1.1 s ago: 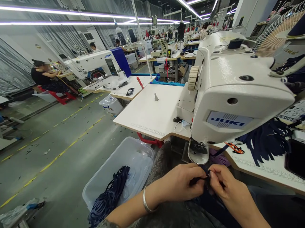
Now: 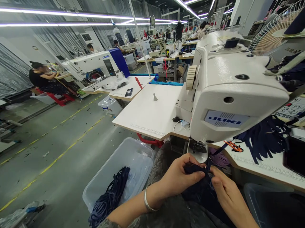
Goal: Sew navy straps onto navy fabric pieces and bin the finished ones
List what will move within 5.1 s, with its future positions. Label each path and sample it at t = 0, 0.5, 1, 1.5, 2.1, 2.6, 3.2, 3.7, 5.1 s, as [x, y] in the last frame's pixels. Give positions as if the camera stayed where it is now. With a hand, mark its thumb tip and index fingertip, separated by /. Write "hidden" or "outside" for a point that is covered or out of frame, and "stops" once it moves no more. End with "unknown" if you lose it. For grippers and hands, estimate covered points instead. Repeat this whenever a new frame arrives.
navy patterned fabric piece: [203, 193] [205, 197] [207, 198] [205, 192] [205, 185] stops
navy strap with metal slider: [203, 170] [227, 188] [230, 194] [209, 164] [209, 150] [206, 149] [207, 147] hidden hidden
left hand: [206, 176]/[199, 170] [203, 176]/[204, 180] [205, 179]/[201, 180] [200, 169]/[193, 167] [194, 168]/[200, 161] [195, 168]/[200, 155] [198, 167]/[205, 161] [202, 164]/[202, 152] [203, 164]/[199, 150]
right hand: [210, 178]/[203, 171] [209, 178]/[214, 182] [208, 181]/[208, 181] [203, 164]/[202, 162] [202, 152]/[206, 150] [203, 149]/[207, 149] [209, 145]/[210, 147] [206, 138]/[202, 135] [210, 141]/[207, 142]

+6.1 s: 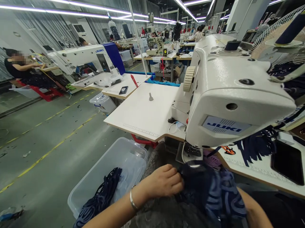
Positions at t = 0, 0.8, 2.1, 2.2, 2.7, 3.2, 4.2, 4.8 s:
navy patterned fabric piece: [210, 192] [201, 196] [197, 184] [197, 183] [199, 182] stops
left hand: [178, 179]/[179, 180] [189, 184]/[185, 185] [192, 169]/[200, 163] [193, 169]/[202, 163] [190, 161]/[195, 153] [189, 161]/[195, 152] [200, 170]/[195, 153] [194, 172]/[199, 157]
right hand: [227, 174]/[223, 175] [200, 169]/[207, 183] [203, 163]/[199, 152] [204, 160]/[203, 149] [201, 147]/[207, 157] [201, 148]/[203, 154] [202, 148]/[206, 156] [202, 149]/[204, 149]

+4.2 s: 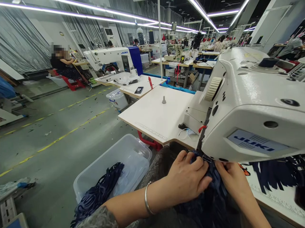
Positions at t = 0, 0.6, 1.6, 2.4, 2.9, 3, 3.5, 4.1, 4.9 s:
navy patterned fabric piece: [211, 193] [210, 196] [211, 195] [211, 196] [225, 225] [233, 224] [213, 205] [211, 209] [204, 202]
left hand: [212, 182]/[207, 164] [205, 183]/[212, 169] [203, 179]/[208, 166] [201, 179]/[207, 164] [230, 214]/[225, 210] [223, 203]/[214, 208] [203, 165]/[202, 166] [208, 179]/[210, 177] [208, 183]/[213, 176]
right hand: [214, 160]/[218, 170] [214, 161]/[216, 162] [213, 160]/[215, 165] [224, 178]/[224, 191] [231, 215]/[225, 219] [245, 188]/[238, 192] [285, 179]/[289, 188] [218, 162]/[221, 168] [214, 162]/[213, 161]

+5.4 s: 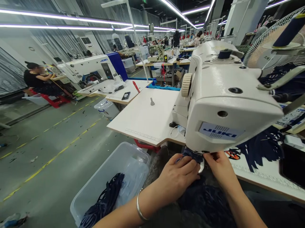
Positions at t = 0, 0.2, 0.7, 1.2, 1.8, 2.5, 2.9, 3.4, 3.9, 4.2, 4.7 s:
navy patterned fabric piece: [201, 196] [202, 197] [204, 194] [203, 193] [202, 193] [206, 192] [206, 192] [205, 191] [206, 194] [210, 204] [193, 183]
left hand: [200, 176]/[201, 167] [203, 176]/[200, 163] [204, 174]/[200, 160] [205, 175]/[198, 159] [204, 179]/[197, 160] [206, 177]/[200, 160] [206, 176]/[200, 159] [204, 173]/[196, 160] [204, 175]/[200, 162] [209, 199]/[201, 194] [198, 188]/[188, 181]
right hand: [203, 150]/[202, 147] [201, 147]/[198, 142] [200, 146]/[195, 139] [198, 147]/[194, 141] [197, 146]/[193, 139] [197, 145]/[194, 138] [197, 146]/[195, 138] [207, 158]/[206, 156] [206, 181]/[202, 170] [211, 190]/[208, 194] [196, 163]/[197, 167]

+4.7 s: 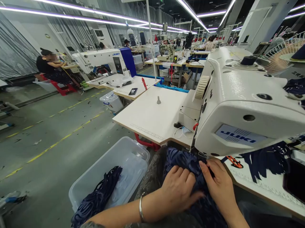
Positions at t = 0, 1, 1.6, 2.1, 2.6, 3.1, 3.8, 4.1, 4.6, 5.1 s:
navy patterned fabric piece: [196, 184] [209, 194] [207, 191] [207, 192] [217, 189] [220, 193] [201, 196] stops
left hand: [201, 190]/[190, 182] [211, 187]/[211, 168] [204, 174]/[205, 164] [204, 175]/[204, 164] [220, 203]/[203, 163] [210, 194]/[207, 164] [191, 173]/[203, 168] [189, 173]/[201, 171] [186, 170]/[201, 165] [189, 170]/[201, 164]
right hand: [201, 165]/[201, 169] [208, 153]/[210, 162] [208, 154]/[207, 161] [209, 155]/[208, 157] [245, 185]/[245, 182] [261, 191]/[257, 190] [209, 166]/[209, 159] [210, 167]/[206, 158] [209, 160]/[203, 158] [208, 161]/[203, 158]

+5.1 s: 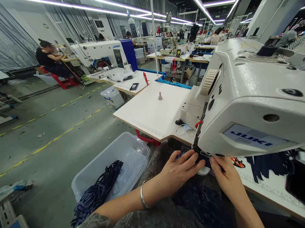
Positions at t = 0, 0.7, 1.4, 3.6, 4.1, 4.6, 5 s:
navy patterned fabric piece: [201, 195] [201, 194] [199, 195] [205, 196] [196, 201] [198, 206] [202, 208]
navy strap with metal slider: hidden hidden hidden [117, 131] [204, 170] [203, 172] [208, 175]
left hand: [190, 168]/[203, 163] [192, 169]/[202, 163] [193, 171]/[202, 162] [124, 124]/[127, 129] [201, 171]/[200, 177] [197, 179]/[198, 177] [203, 180]/[200, 179]
right hand: [210, 160]/[204, 157] [210, 160]/[204, 156] [211, 159]/[211, 157] unknown

